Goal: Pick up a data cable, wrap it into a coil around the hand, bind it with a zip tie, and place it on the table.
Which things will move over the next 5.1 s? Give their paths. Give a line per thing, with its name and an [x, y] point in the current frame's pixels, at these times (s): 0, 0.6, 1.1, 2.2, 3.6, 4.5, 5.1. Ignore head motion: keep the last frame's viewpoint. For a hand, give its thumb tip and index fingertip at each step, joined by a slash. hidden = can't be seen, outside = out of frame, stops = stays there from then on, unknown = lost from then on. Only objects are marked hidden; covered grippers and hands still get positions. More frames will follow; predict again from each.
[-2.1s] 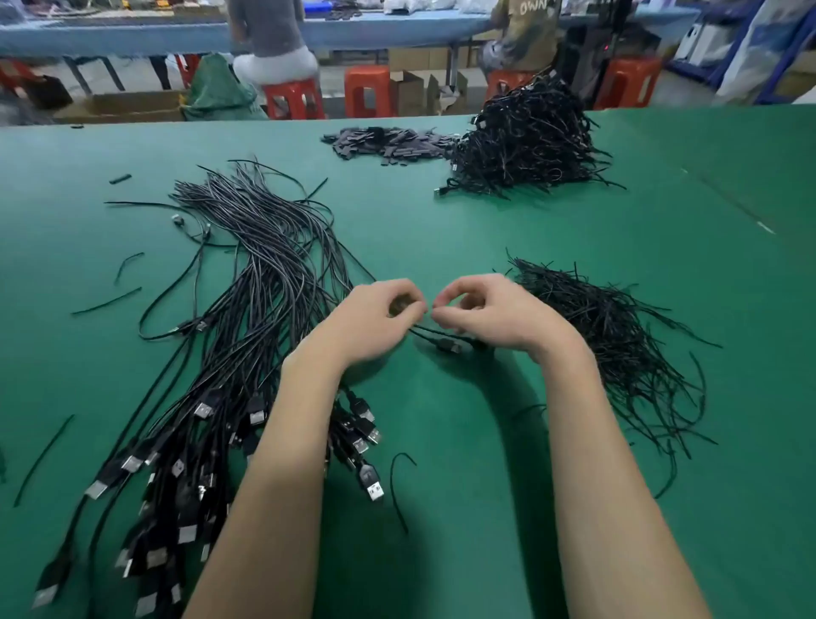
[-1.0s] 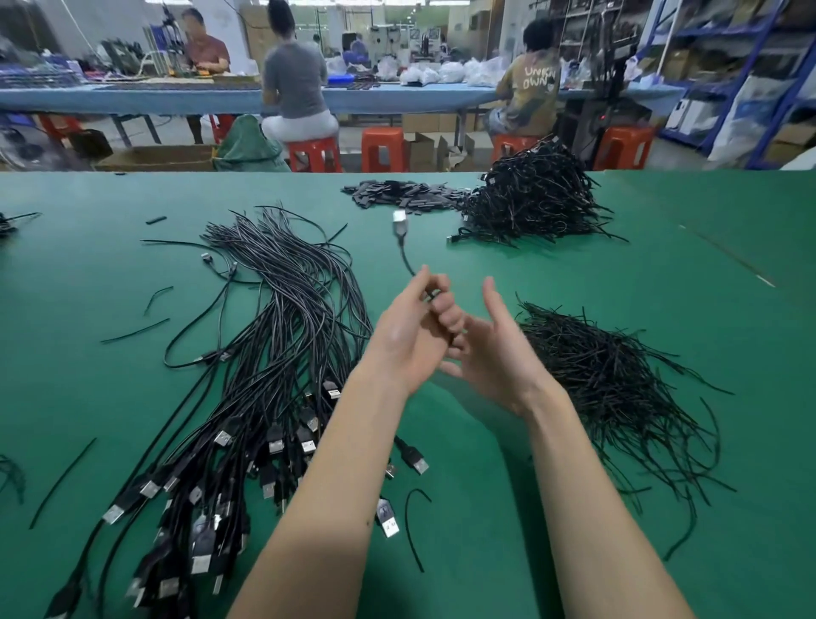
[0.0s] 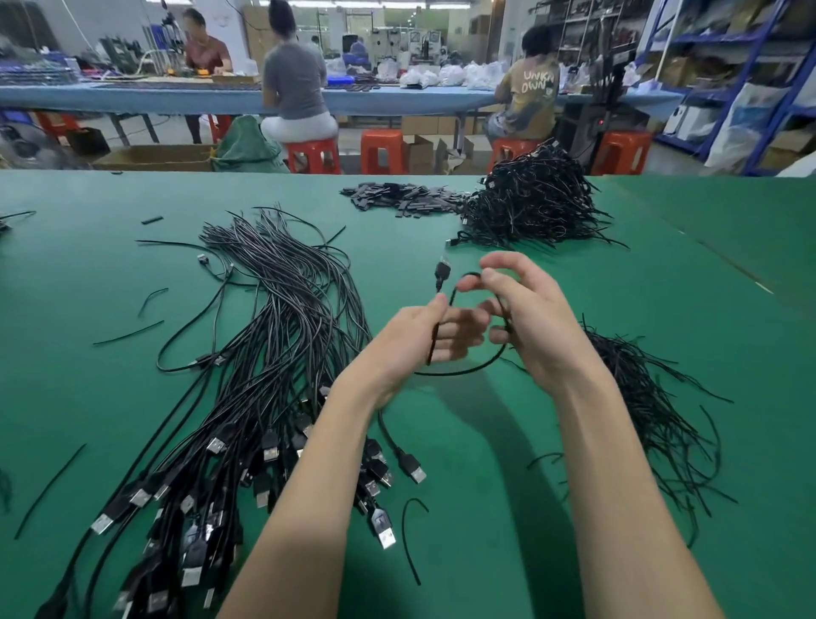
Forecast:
black USB data cable: [491, 357] [415, 338] [392, 304] [428, 266] [425, 316] [455, 309] [476, 329]
left hand: [444, 294]/[482, 323] [428, 287]/[474, 327] [365, 252]/[417, 250] [417, 278]/[440, 267] [404, 282]/[412, 301] [450, 311]/[466, 315] [467, 325]/[461, 331]
right hand: [480, 276]/[477, 269] [477, 304]/[476, 302] [428, 389]/[422, 390] [456, 279]/[435, 282] [458, 325]/[454, 323] [461, 307]/[454, 299] [467, 293]/[474, 311]

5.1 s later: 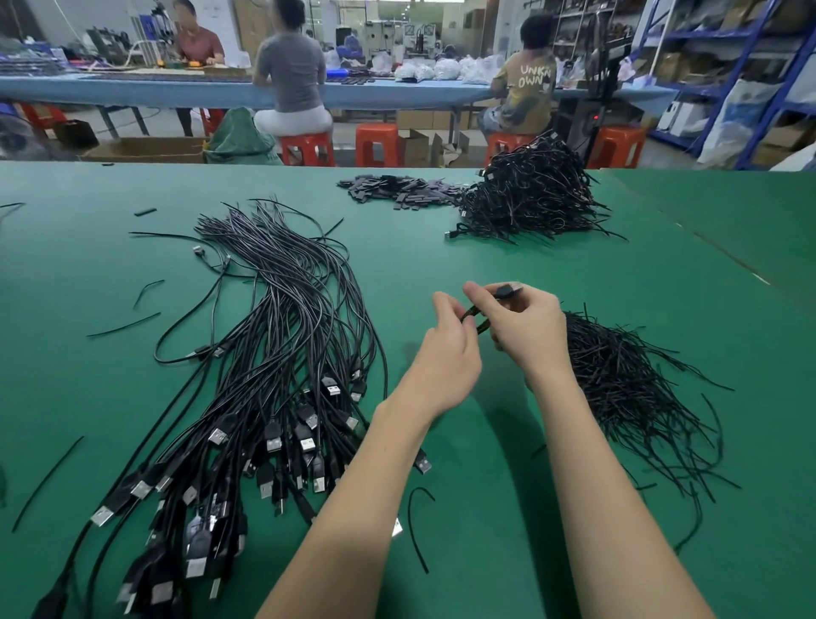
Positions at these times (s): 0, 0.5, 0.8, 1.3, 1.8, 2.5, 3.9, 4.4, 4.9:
black USB data cable: [479, 318] [462, 314] [469, 318] [460, 314] [450, 314] [447, 311] [431, 294] [487, 367] [436, 324]
black twist tie: hidden hidden [514, 339] [499, 304] [507, 301] [483, 292] [441, 311] [477, 348] [447, 306]
left hand: [470, 314]/[464, 320] [449, 313]/[449, 322] [456, 317]/[454, 325] [447, 316]/[445, 322] [435, 316]/[434, 324] [435, 313]/[432, 319] [411, 290]/[419, 304] [475, 353]/[463, 367] [451, 312]/[447, 315]
right hand: [470, 282]/[477, 300] [534, 349]/[526, 330] [530, 339]/[521, 336] [506, 285]/[505, 285] [507, 297]/[503, 296] [488, 290]/[493, 290] [446, 318]/[448, 317] [481, 358]/[477, 354] [456, 316]/[455, 311]

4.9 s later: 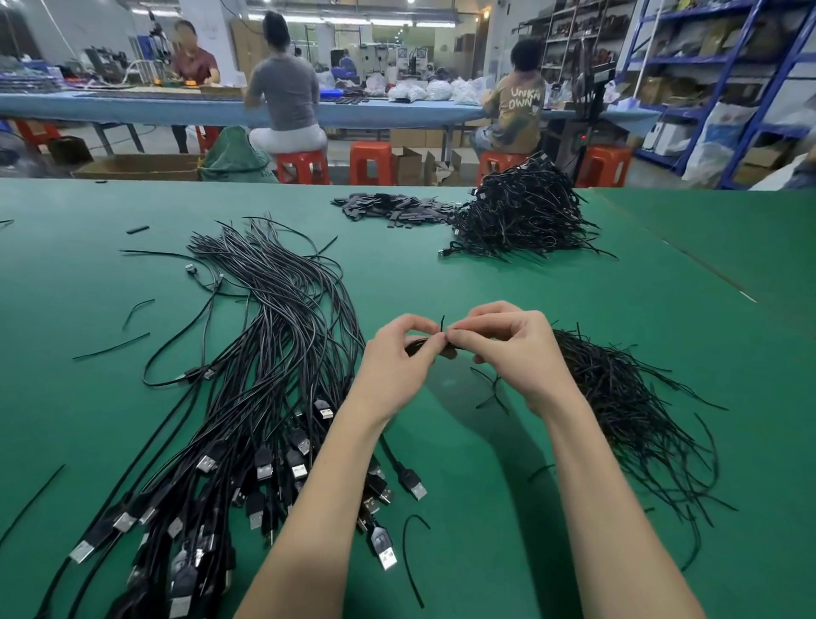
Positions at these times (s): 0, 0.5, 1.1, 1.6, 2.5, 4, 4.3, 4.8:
black USB data cable: [431, 345] [443, 344] [440, 344] [428, 330] [419, 329] [415, 337] [410, 336] [409, 333]
black twist tie: [442, 327] [457, 335] [448, 330] [434, 319] [429, 327] [426, 339] [423, 337] [419, 335]
left hand: [446, 333]/[442, 335] [456, 343]/[454, 336] [442, 323]/[445, 332] [430, 327]/[438, 318] [419, 328]/[415, 316] [416, 331]/[415, 326] [411, 330]/[412, 326] [409, 328]/[410, 324]
right hand: [451, 337]/[450, 332] [454, 331]/[461, 337] [451, 325]/[453, 331] [439, 314]/[438, 325] [426, 326]/[431, 335] [428, 336]/[427, 347] [427, 345]/[431, 340] [423, 344]/[419, 350]

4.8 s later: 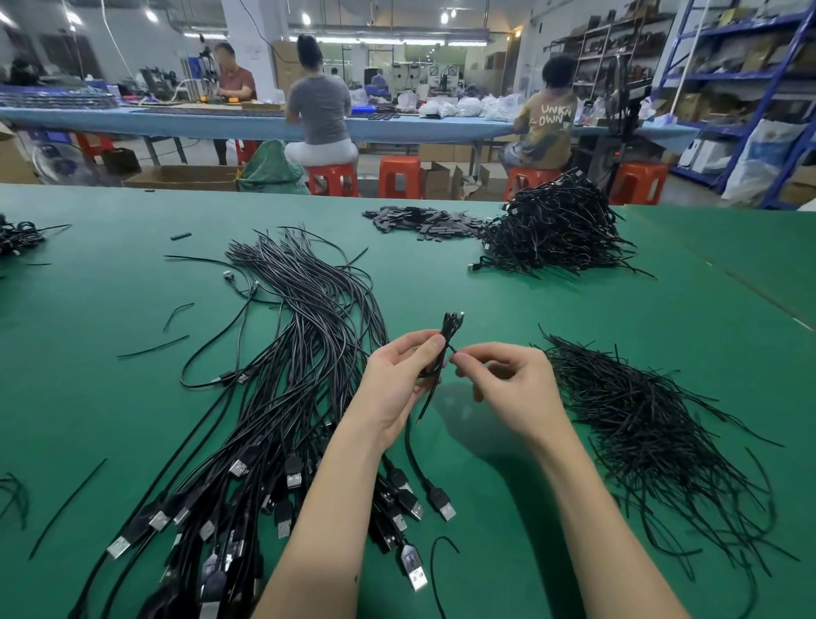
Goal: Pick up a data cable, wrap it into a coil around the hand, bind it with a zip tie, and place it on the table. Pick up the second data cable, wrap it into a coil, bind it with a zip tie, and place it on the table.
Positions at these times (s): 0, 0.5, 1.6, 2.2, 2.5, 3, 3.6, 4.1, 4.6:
black USB data cable: [441, 347] [428, 344] [457, 308] stops
black USB data cable: [408, 437] [408, 437] [408, 437] [450, 412] [507, 413] [431, 370] [426, 385] [505, 345] [468, 345]
black twist tie: [453, 350] [438, 342] [461, 306] [461, 306] [461, 306] [461, 306] [461, 306] [461, 306] hidden
left hand: [442, 342]/[443, 338] [427, 336]/[418, 336] [425, 344]/[436, 351] [457, 352]/[461, 377] [482, 352]/[465, 380] [424, 318]/[445, 331] [392, 297]/[398, 321] [469, 346]/[487, 376] [404, 281]/[456, 278]
right hand: [456, 359]/[452, 364] [470, 353]/[460, 379] [447, 373]/[444, 383] [425, 409]/[449, 400] [465, 360]/[473, 355] [452, 365]/[431, 367] [442, 429]/[438, 417] [487, 338]/[494, 319] [448, 405]/[454, 417]

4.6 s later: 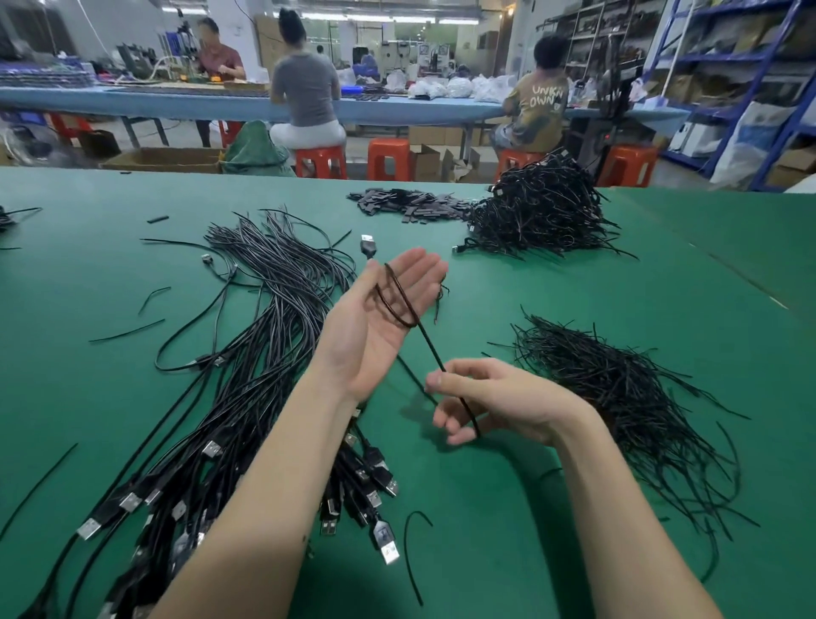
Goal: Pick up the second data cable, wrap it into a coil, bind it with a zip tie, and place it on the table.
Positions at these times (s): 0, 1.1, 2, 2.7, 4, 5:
black USB data cable: [411, 313] [404, 304] [424, 311] [455, 330] [475, 330] [440, 314]
left hand: [377, 260]/[430, 257] [402, 256]/[447, 276] [417, 278]/[453, 284] [439, 286]/[444, 313] [469, 324]/[473, 327] [426, 316]/[427, 319]
right hand: [422, 384]/[430, 397] [463, 348]/[490, 368] [448, 342]/[426, 336] [473, 306]/[457, 302] [471, 305]/[473, 328] [472, 313]/[465, 323]

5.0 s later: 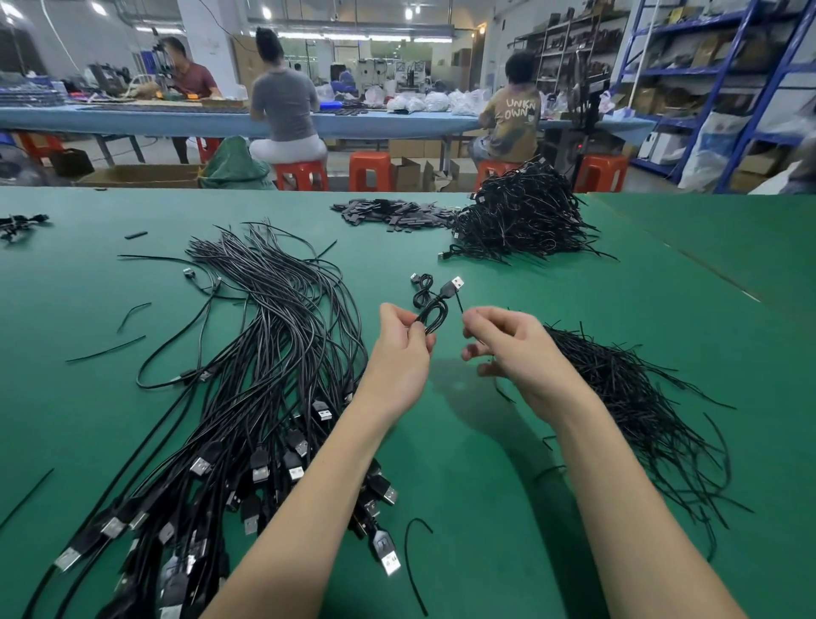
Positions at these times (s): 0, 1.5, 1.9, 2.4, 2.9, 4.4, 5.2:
black USB data cable: [431, 318] [445, 355] [475, 391] [437, 342] [441, 324] [426, 314] [432, 319]
black twist tie: [460, 306] [459, 361] [477, 370] [447, 322] [452, 309] stops
left hand: [417, 320]/[418, 324] [445, 339]/[433, 349] [475, 381]/[463, 391] [446, 330]/[442, 329] [448, 326]/[448, 318] [430, 305]/[427, 292] [441, 311]/[434, 297]
right hand: [463, 316]/[457, 325] [460, 360]/[460, 344] [479, 373]/[493, 341] [453, 334]/[492, 320] [449, 314]/[455, 320] [449, 321]/[449, 297] [447, 318]/[451, 313]

